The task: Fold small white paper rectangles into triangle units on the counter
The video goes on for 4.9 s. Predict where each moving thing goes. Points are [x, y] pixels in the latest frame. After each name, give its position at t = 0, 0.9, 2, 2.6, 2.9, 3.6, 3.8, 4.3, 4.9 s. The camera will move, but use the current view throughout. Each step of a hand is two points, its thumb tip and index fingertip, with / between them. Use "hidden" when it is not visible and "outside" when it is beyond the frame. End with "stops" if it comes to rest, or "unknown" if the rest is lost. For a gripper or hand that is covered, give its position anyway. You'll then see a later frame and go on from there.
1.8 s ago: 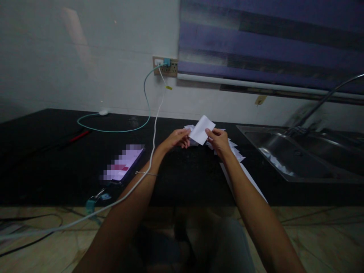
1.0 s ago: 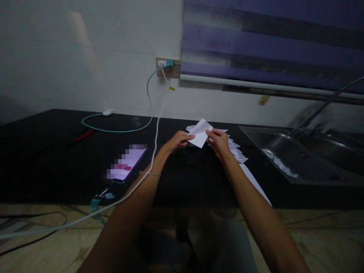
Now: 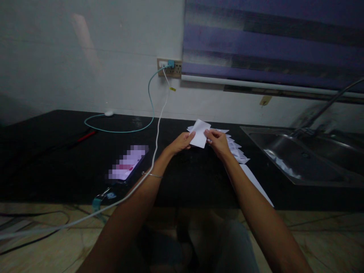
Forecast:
white folded paper: [200, 133] [191, 135] [197, 136] [197, 136] [200, 142] [199, 138] [200, 139] [200, 136] [199, 135]
left hand: [198, 132]/[193, 143] [189, 123]/[189, 134] [196, 135]/[196, 135] [189, 128]/[197, 132] [194, 130]/[198, 137] [194, 136]/[195, 135] [194, 137]/[196, 133] [193, 130]/[198, 131] [200, 135]/[197, 144]
right hand: [204, 131]/[205, 137] [196, 143]/[200, 148] [199, 136]/[200, 141] [203, 135]/[202, 133] [203, 139]/[202, 134] [204, 136]/[204, 135] [204, 136]/[204, 133] [205, 135]/[205, 132] [204, 130]/[203, 131]

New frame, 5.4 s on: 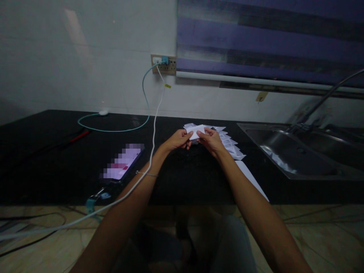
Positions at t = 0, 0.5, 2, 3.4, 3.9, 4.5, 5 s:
white folded paper: [196, 133] [196, 135] [200, 147] [197, 142] [195, 140] [193, 136] [196, 138]
left hand: [196, 133]/[192, 142] [198, 137]/[190, 148] [199, 148]/[187, 154] [197, 136]/[189, 147] [193, 134]/[189, 145] [189, 130]/[188, 137] [193, 136]/[188, 143]
right hand: [196, 132]/[197, 131] [197, 132]/[199, 131] [196, 141]/[197, 139] [195, 137]/[194, 136] [196, 134]/[197, 138] [197, 138]/[198, 142] [199, 134]/[199, 131]

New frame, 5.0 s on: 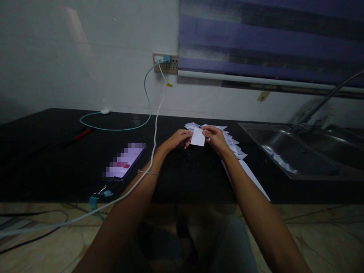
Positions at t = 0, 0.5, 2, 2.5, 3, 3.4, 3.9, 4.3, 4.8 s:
left hand: [195, 135]/[190, 142] [195, 132]/[190, 142] [193, 131]/[197, 137] [189, 125]/[196, 134] [190, 130]/[193, 132] [190, 135]/[190, 137] [195, 136]/[192, 138] [199, 140]/[195, 141] [194, 136]/[194, 141]
right hand: [201, 133]/[201, 130] [198, 133]/[197, 131] [199, 134]/[195, 133] [196, 135]/[198, 127] [195, 137]/[193, 137] [196, 136]/[195, 136] [199, 131]/[201, 131] stops

